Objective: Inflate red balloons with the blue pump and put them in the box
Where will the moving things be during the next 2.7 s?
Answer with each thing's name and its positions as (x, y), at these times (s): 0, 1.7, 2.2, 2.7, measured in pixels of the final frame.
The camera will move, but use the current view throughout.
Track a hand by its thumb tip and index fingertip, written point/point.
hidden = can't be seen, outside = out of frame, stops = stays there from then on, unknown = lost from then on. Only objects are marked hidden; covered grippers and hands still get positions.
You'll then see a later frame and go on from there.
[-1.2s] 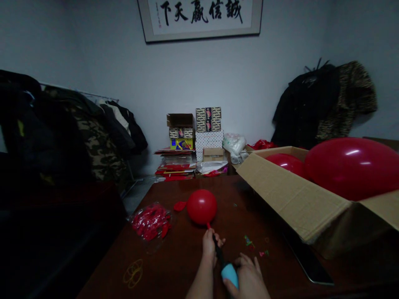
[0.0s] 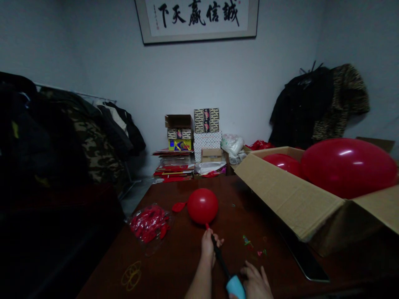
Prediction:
blue hand pump: (233, 285) (222, 265) (232, 290) (232, 287)
right hand: (237, 294)/(239, 291) (221, 268)/(224, 261) unknown

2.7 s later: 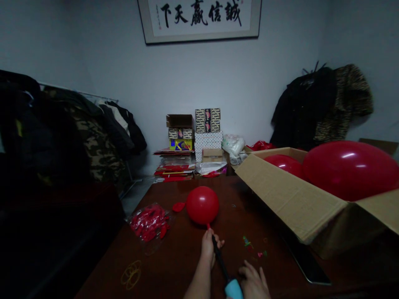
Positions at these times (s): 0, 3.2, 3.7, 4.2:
blue hand pump: (232, 287) (223, 267) (229, 286) (226, 278)

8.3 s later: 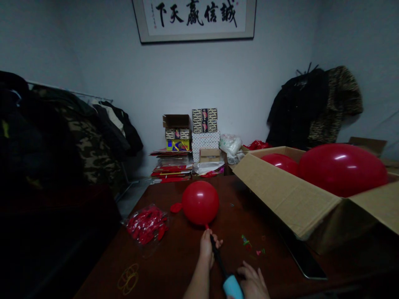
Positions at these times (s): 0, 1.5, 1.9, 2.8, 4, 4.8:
red balloon: (200, 203) (201, 203) (205, 201) (198, 199) (203, 198) (210, 201)
blue hand pump: (231, 285) (239, 289) (227, 265) (243, 294) (250, 294) (231, 269)
left hand: (208, 225)/(211, 233) (211, 224)/(214, 232) (213, 224)/(214, 229) (210, 217)/(212, 223) (212, 218)/(214, 223) (215, 221)/(218, 228)
right hand: (236, 292)/(236, 290) (244, 296)/(243, 294) (226, 261)/(228, 251) unknown

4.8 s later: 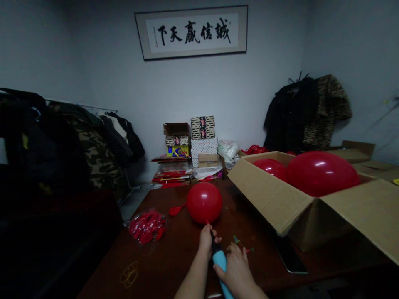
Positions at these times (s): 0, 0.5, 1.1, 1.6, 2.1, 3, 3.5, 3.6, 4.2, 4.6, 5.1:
red balloon: (204, 203) (195, 202) (200, 203) (202, 202) (199, 201) (200, 203) (197, 204) (196, 205) (202, 204) (196, 202) (199, 204)
blue hand pump: (220, 264) (237, 288) (222, 258) (226, 266) (236, 286) (234, 284) (230, 277) (223, 265) (229, 281) (237, 287) (219, 258)
right hand: (219, 266)/(224, 255) (249, 291)/(243, 289) (218, 253)/(223, 243) (225, 271)/(230, 262) (247, 289)/(241, 287) (243, 282)/(238, 282) (233, 280)/(234, 268) (223, 269)/(227, 256) (238, 280)/(235, 273) (250, 285)/(241, 281) (217, 260)/(221, 248)

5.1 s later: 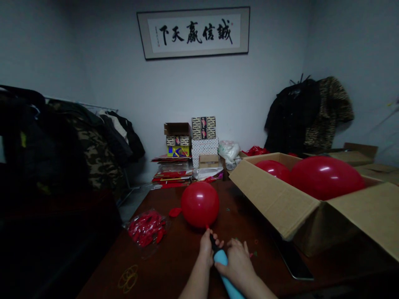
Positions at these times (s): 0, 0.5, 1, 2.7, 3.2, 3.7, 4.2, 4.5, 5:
blue hand pump: (221, 262) (222, 265) (239, 293) (236, 289) (217, 263) (233, 291) (232, 287) (218, 261) (220, 267)
right hand: (220, 264)/(224, 251) (220, 273)/(226, 262) unknown

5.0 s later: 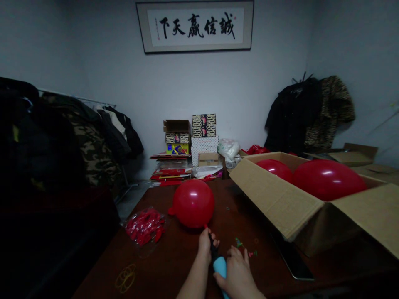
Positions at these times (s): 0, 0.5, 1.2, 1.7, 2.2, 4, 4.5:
blue hand pump: (220, 267) (237, 295) (217, 259) (230, 285) (235, 285) (219, 264) (232, 288)
right hand: (219, 273)/(224, 261) (252, 290)/(241, 294) (215, 259)/(219, 250) (236, 291)/(234, 282) (239, 288)/(239, 283) (220, 269)/(224, 260) unknown

